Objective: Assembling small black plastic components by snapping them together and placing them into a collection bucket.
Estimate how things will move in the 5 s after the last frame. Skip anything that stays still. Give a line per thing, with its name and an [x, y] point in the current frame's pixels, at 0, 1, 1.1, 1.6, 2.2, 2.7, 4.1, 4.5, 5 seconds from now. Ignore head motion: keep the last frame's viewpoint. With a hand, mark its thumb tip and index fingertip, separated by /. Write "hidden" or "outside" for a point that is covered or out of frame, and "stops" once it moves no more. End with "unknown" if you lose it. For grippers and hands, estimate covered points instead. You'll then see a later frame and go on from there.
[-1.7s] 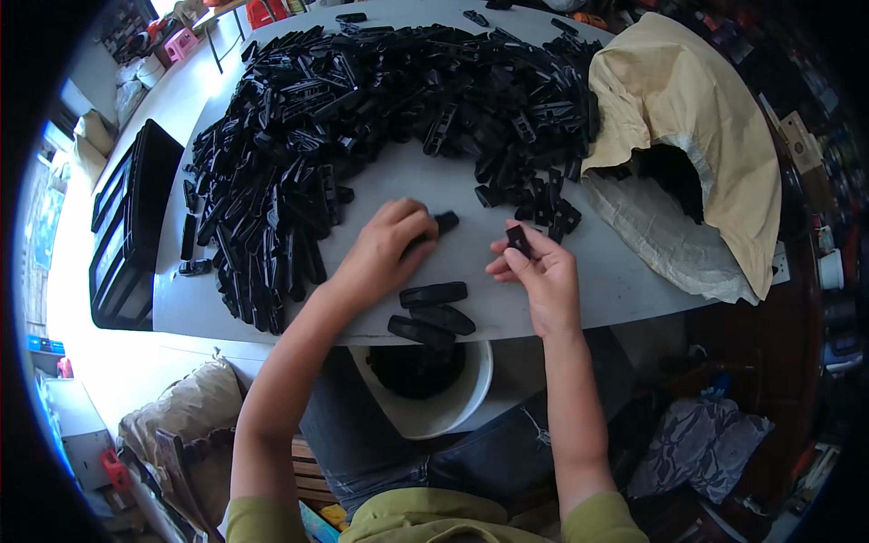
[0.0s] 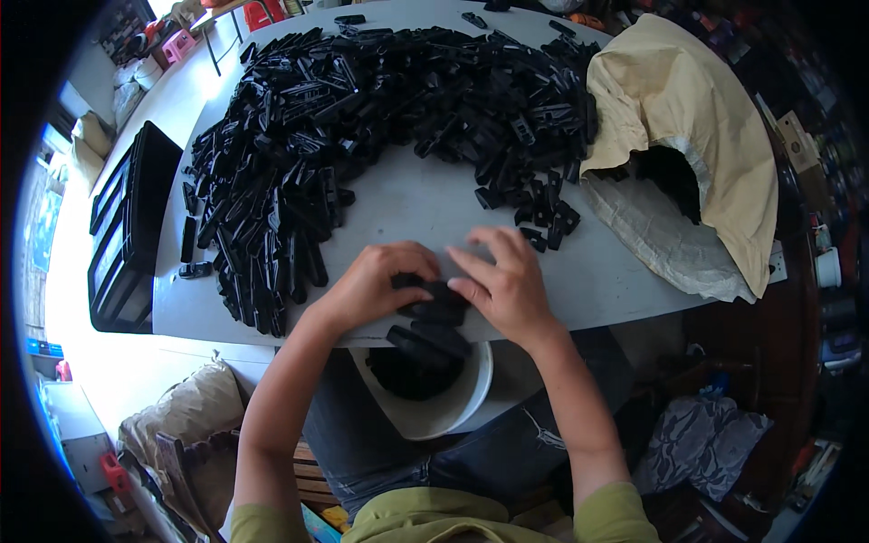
long black plastic clip body: hidden [447, 218] [457, 230] [430, 305] [413, 314] hidden hidden hidden hidden
small black plastic cap: hidden hidden hidden [409, 248] [409, 248] [453, 268] hidden hidden hidden
small black plastic cap: hidden hidden hidden [507, 203] [507, 203] [507, 203] [507, 203] [509, 258] [492, 292]
long black plastic clip body: hidden hidden hidden hidden hidden hidden [429, 175] [444, 238] [439, 294]
left hand: [419, 297]/[429, 281] [438, 223]/[457, 200] [441, 236]/[453, 222] [426, 320]/[431, 293] [413, 326]/[418, 310] [415, 220]/[415, 203] [442, 266]/[441, 241] [423, 252]/[425, 236] [428, 304]/[430, 291]
right hand: [457, 278]/[456, 246] [522, 216]/[513, 193] [515, 209]/[511, 188] [470, 320]/[466, 293] [450, 324]/[445, 303] [457, 274]/[453, 257] [490, 219]/[505, 195] [507, 266]/[514, 249] [484, 299]/[483, 276]

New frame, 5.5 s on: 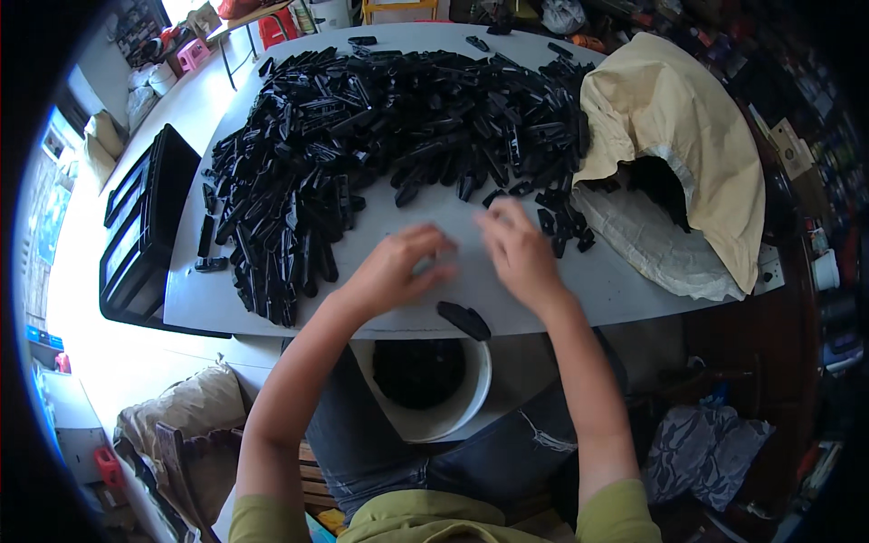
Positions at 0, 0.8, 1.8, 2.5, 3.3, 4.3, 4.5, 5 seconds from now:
long black plastic clip body: [467, 183] [445, 277] [451, 317] [451, 317] hidden hidden hidden hidden
small black plastic cap: [494, 197] [487, 283] hidden hidden hidden hidden hidden hidden
long black plastic clip body: hidden hidden [429, 246] [441, 274] hidden hidden hidden hidden
small black plastic cap: [541, 247] [541, 247] [522, 272] [479, 276] hidden hidden hidden hidden
long black plastic clip body: hidden hidden [412, 208] [412, 208] [456, 266] [441, 284] [466, 299] [466, 299]
small black plastic cap: hidden hidden hidden [559, 247] [513, 260] [486, 285] hidden hidden
long black plastic clip body: hidden hidden hidden [436, 196] [436, 196] [436, 196] [436, 196] [468, 258]
small black plastic cap: hidden [545, 222] [545, 222] [545, 222] [545, 222] [545, 222] [549, 220] [513, 233]
left hand: [443, 275]/[451, 252] [440, 291]/[446, 268] [425, 262]/[423, 234] [438, 282]/[446, 265] [443, 267]/[457, 256] [443, 290]/[453, 274] [427, 216]/[433, 194] [454, 268]/[455, 249]
right hand: [472, 248]/[467, 226] [480, 292]/[486, 273] [520, 272]/[529, 261] [481, 290]/[479, 268] [506, 267]/[517, 259] [478, 295]/[485, 274] [543, 225]/[564, 217] [515, 247]/[518, 231]

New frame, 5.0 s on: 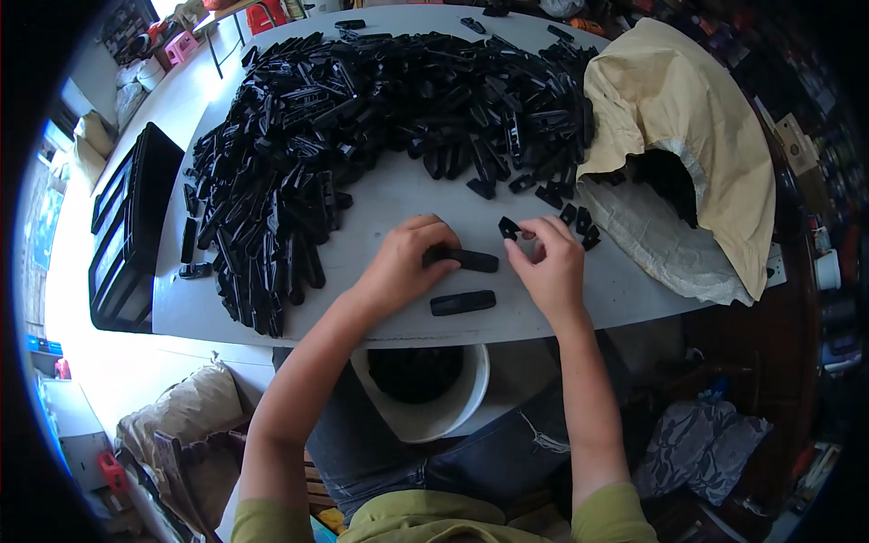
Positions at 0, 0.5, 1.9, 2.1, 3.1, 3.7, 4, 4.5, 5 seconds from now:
long black plastic clip body: [464, 258] [452, 258] [463, 261] [457, 260] [438, 322] [438, 322] [438, 322] [424, 347] hidden
small black plastic cap: [512, 229] [483, 249] [513, 269] [499, 265] hidden hidden hidden hidden hidden
long black plastic clip body: hidden hidden hidden hidden hidden [439, 257] [434, 277] [424, 324] [432, 327]
small black plastic cap: hidden hidden hidden hidden [551, 239] [523, 259] [484, 284] hidden hidden
left hand: [450, 267]/[451, 246] [449, 269]/[450, 249] [453, 271]/[455, 253] [451, 275]/[454, 253] [448, 209]/[457, 182] [445, 268]/[442, 242] [433, 286]/[439, 266] [410, 330]/[428, 308] [460, 238]/[469, 207]
right hand: [514, 243]/[518, 226] [482, 264]/[490, 243] [502, 282]/[503, 260] [487, 281]/[490, 257] [557, 236]/[546, 224] [512, 264]/[507, 249] [477, 293]/[479, 267] [555, 255]/[566, 246] [554, 257]/[557, 240]

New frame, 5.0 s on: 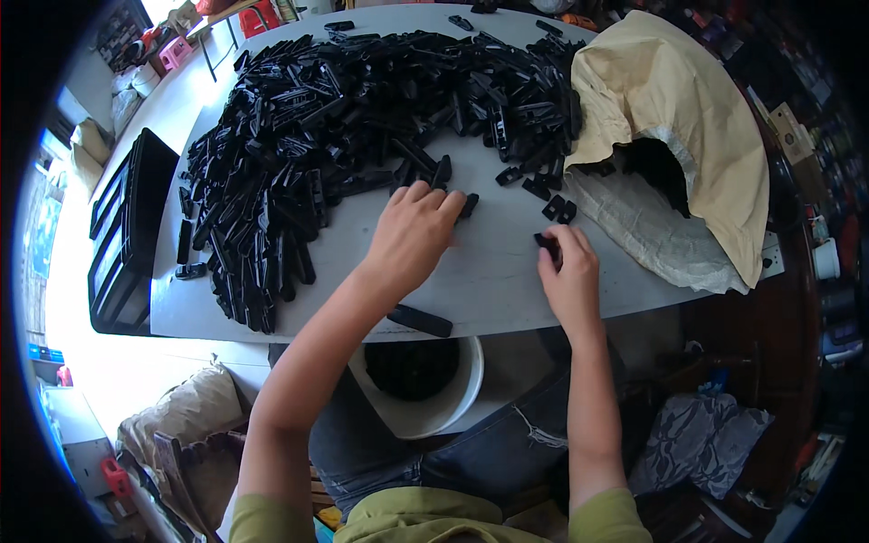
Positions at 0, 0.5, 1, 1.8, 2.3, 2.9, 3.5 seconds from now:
long black plastic clip body: [462, 208] [454, 272] [429, 292] hidden hidden hidden hidden
small black plastic cap: [547, 244] [496, 269] [468, 302] hidden hidden hidden hidden
long black plastic clip body: [421, 200] [421, 200] [421, 200] [467, 202] [421, 287] hidden hidden
small black plastic cap: hidden hidden hidden [537, 246] [471, 286] hidden hidden
small black plastic cap: hidden hidden hidden [543, 221] [543, 221] [543, 221] [452, 262]
long black plastic clip body: hidden hidden hidden hidden [417, 200] [417, 200] [419, 270]
left hand: [452, 232]/[459, 202] [450, 279]/[460, 261] [422, 302]/[436, 282] [454, 214]/[455, 189] [422, 299]/[424, 280] [413, 269]/[399, 246] [419, 279]/[429, 253]
right hand: [546, 250]/[549, 233] [484, 275]/[489, 250] [459, 301]/[463, 276] [529, 255]/[535, 229] [465, 298]/[466, 273] [526, 231]/[556, 213] [459, 270]/[463, 246]

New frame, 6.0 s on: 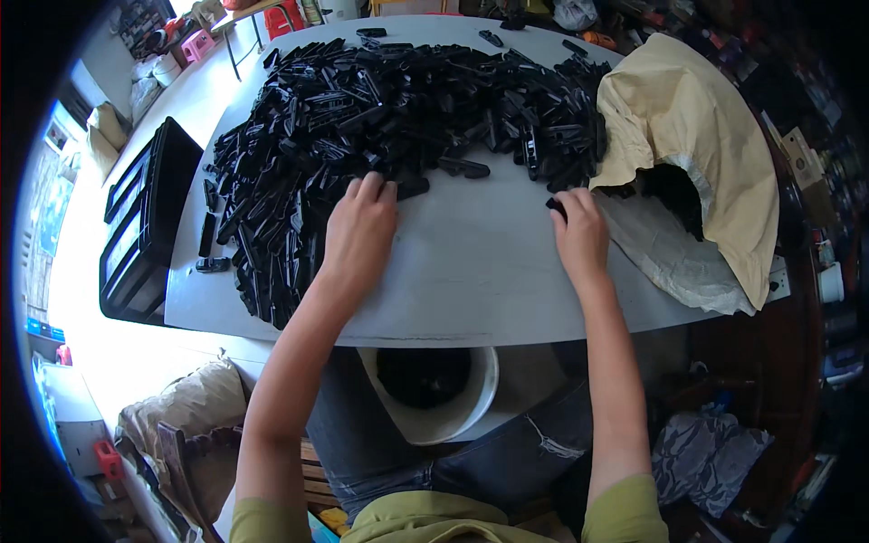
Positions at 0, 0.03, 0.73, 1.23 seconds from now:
long black plastic clip body: [406, 189] [405, 187] [464, 272] [462, 292]
small black plastic cap: [555, 205] [554, 204] [522, 274] [534, 264]
small black plastic cap: hidden hidden [570, 223] [558, 241]
left hand: [393, 230]/[397, 203] [388, 218]/[394, 194] [449, 293]/[462, 267] [443, 304]/[453, 282]
right hand: [553, 210]/[560, 192] [550, 212]/[556, 194] [564, 237]/[559, 223] [527, 270]/[523, 243]

